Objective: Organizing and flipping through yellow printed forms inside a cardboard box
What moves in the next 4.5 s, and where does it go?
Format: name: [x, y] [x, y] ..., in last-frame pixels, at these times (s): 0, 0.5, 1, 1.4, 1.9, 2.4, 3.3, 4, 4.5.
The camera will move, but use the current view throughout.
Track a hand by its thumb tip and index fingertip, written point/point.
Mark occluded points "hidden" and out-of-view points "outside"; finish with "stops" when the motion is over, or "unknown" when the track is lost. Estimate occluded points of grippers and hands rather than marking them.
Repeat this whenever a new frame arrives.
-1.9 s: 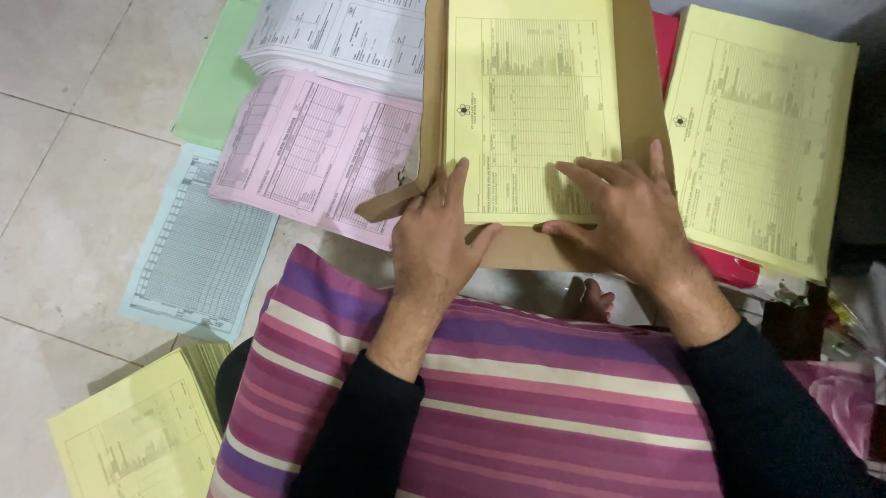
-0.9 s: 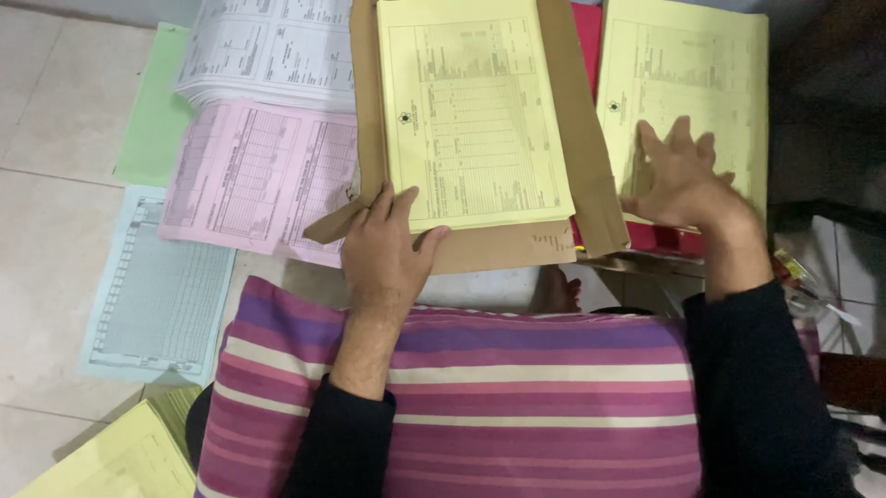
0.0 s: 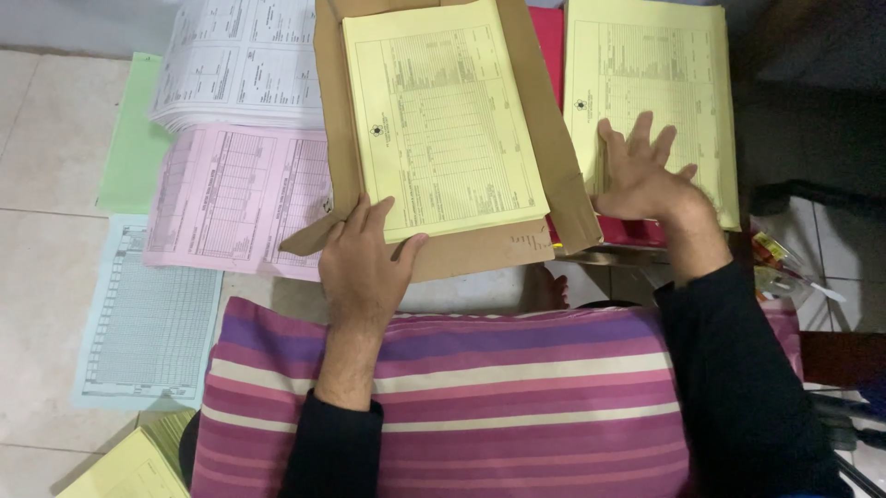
yellow form with table and crest: [648, 111] [647, 112] [650, 111] [645, 91] [644, 92] [534, 91] [432, 135] [435, 120] [435, 120]
left hand: [428, 234]/[390, 201] [426, 237]/[389, 202] [427, 237]/[389, 201] [424, 237]/[387, 202] [425, 236]/[388, 201] [427, 236]/[366, 176] [447, 257]/[371, 177] [430, 232]/[387, 192] [391, 211]/[292, 158]
right hand: [583, 202]/[611, 128] [582, 193]/[613, 130] [590, 188]/[596, 128] [664, 170]/[667, 95] [704, 133]/[708, 66] [540, 170]/[513, 140] [475, 254]/[465, 168] [550, 124]/[558, 77] [559, 119]/[554, 83]

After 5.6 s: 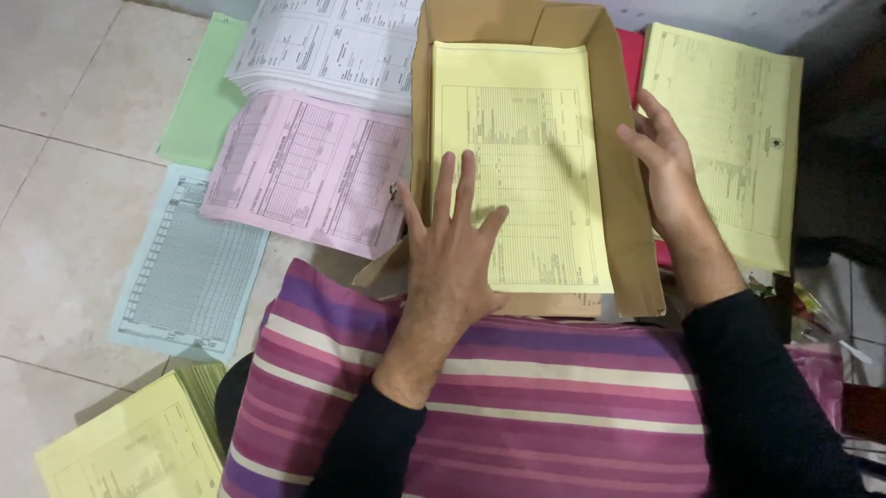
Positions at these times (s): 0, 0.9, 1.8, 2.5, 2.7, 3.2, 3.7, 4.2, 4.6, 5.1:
left hand: [500, 306]/[501, 213] [519, 244]/[450, 150] [533, 243]/[497, 188] [480, 247]/[456, 262] [494, 252]/[458, 260] [507, 259]/[464, 249] [499, 264]/[436, 264] [472, 268]/[450, 276] [506, 283]/[455, 248] [501, 263]/[463, 231]
right hand: [624, 128]/[637, 90] [622, 104]/[618, 82] [554, 190]/[579, 113] [570, 180]/[590, 119] [571, 183]/[590, 121] [575, 186]/[591, 127] stops

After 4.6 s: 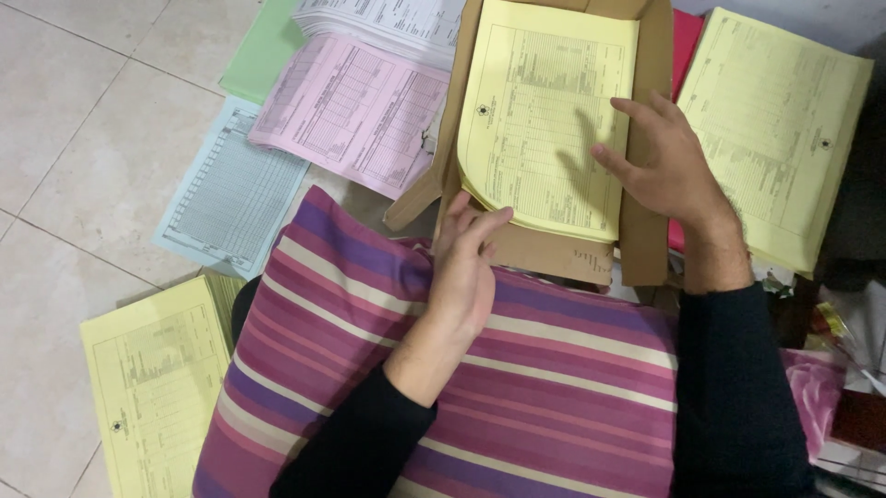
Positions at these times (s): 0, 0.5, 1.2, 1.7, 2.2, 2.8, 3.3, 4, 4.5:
stack of yellow printed forms: [548, 119] [545, 118] [528, 138] [525, 168] [536, 170] [536, 179] [541, 171] [532, 214] [532, 191]
yellow form with table and crest: [548, 119] [545, 118] [528, 138] [525, 168] [536, 170] [536, 179] [541, 171] [532, 214] [532, 191]
left hand: [506, 213]/[468, 189] [508, 205]/[479, 177] [484, 226]/[462, 198] [483, 241]/[453, 222] [450, 226]/[454, 221] [470, 238]/[459, 220] [484, 225]/[469, 207] [461, 235]/[443, 228] [474, 240]/[448, 200]
right hand: [596, 151]/[615, 101] [596, 148]/[618, 96] [642, 132]/[648, 161] [653, 236]/[609, 258] [604, 252]/[610, 232] [601, 248]/[608, 240] [601, 236]/[607, 224] [600, 234]/[607, 216] [592, 246]/[603, 215]

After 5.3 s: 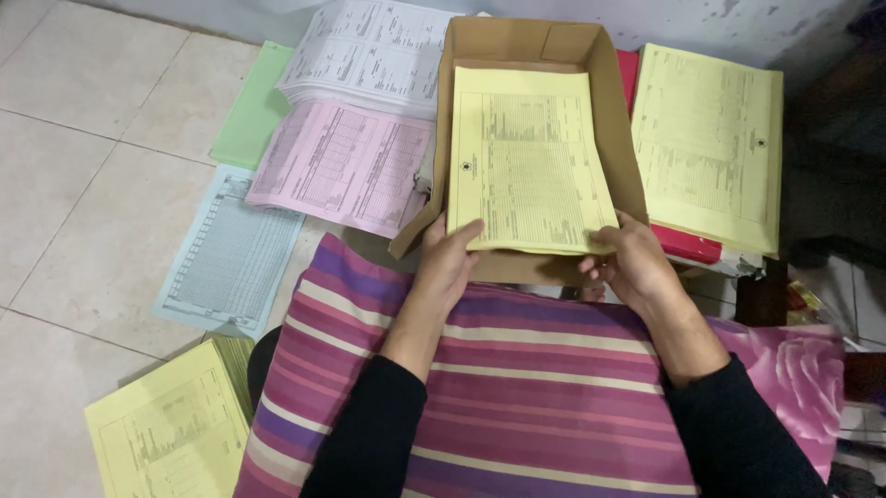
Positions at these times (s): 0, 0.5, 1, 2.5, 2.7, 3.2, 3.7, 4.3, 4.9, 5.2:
brown cardboard box: [529, 149] [529, 149] [529, 149] [533, 145] [532, 150] [531, 127] stops
yellow form with table and crest: [707, 145] [707, 145] [707, 145] [707, 145] [707, 145] [707, 145] [707, 139] [708, 120] [698, 130] [722, 120]
left hand: [488, 220]/[466, 200] [480, 225]/[452, 198] [490, 219]/[459, 197] [502, 246]/[429, 173] [466, 266]/[453, 165] [462, 223]/[457, 153] [472, 227]/[458, 157] [489, 222]/[462, 155] [484, 221]/[463, 156] [534, 192]/[499, 118]
right hand: [596, 237]/[599, 213] [584, 233]/[586, 224] [589, 220]/[602, 219] [630, 232]/[644, 210] [613, 189]/[655, 151] [600, 145]/[619, 120] [633, 208]/[669, 144] [717, 173]/[752, 196] [713, 169]/[724, 179] [737, 116]/[737, 150]

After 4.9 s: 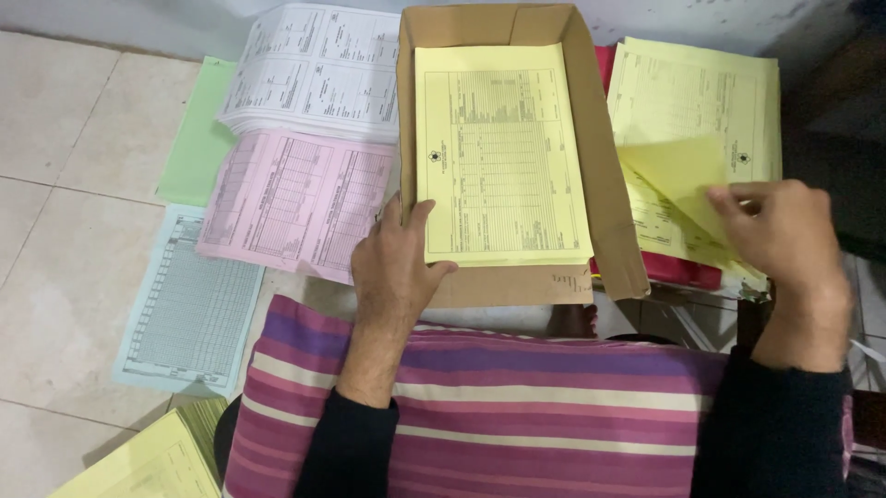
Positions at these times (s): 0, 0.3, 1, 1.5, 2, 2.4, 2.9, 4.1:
yellow form with table and crest: [689, 141] [717, 142] [517, 208] [509, 201] [491, 162] [498, 157] [502, 151] [502, 151]
yellow four-panel form: [653, 221] [653, 221] [653, 221] [653, 221] [653, 221] [653, 221] [653, 221] [701, 177]
left hand: [456, 270]/[425, 200] [507, 246]/[456, 171] [448, 211]/[392, 173] [529, 331]/[513, 224] [454, 277]/[449, 212] [454, 272]/[449, 221] [457, 264]/[454, 223] [498, 266]/[468, 206]
right hand: [709, 192]/[722, 200] [737, 144]/[738, 184] [560, 256]/[562, 168] [530, 314]/[527, 200] [540, 308]/[535, 212] [568, 275]/[554, 212] [635, 209]/[674, 154] [671, 185]/[681, 181]

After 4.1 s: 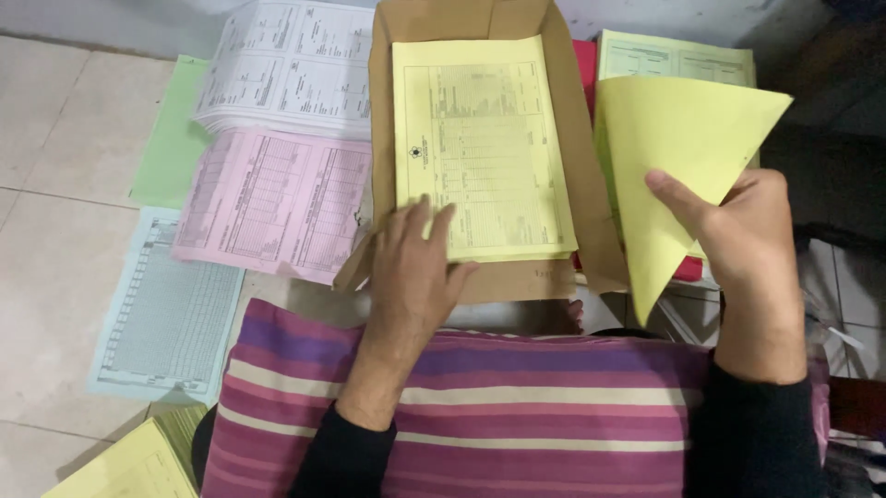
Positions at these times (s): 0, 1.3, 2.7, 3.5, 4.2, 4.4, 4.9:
yellow four-panel form: [676, 166] [486, 222] [476, 147] stops
pale green four-panel form: [676, 61] [676, 61] [676, 61] [676, 61] [674, 144] stops
left hand: [479, 262]/[448, 202] [515, 351]/[497, 250] [450, 262]/[437, 197] [459, 261]/[437, 194] [457, 261]/[434, 198] stops
right hand: [649, 177]/[659, 173] [544, 257]/[539, 201] [645, 185]/[637, 162] [616, 226]/[633, 169] [611, 225]/[633, 175] [614, 221]/[633, 174] [608, 218]/[636, 178]

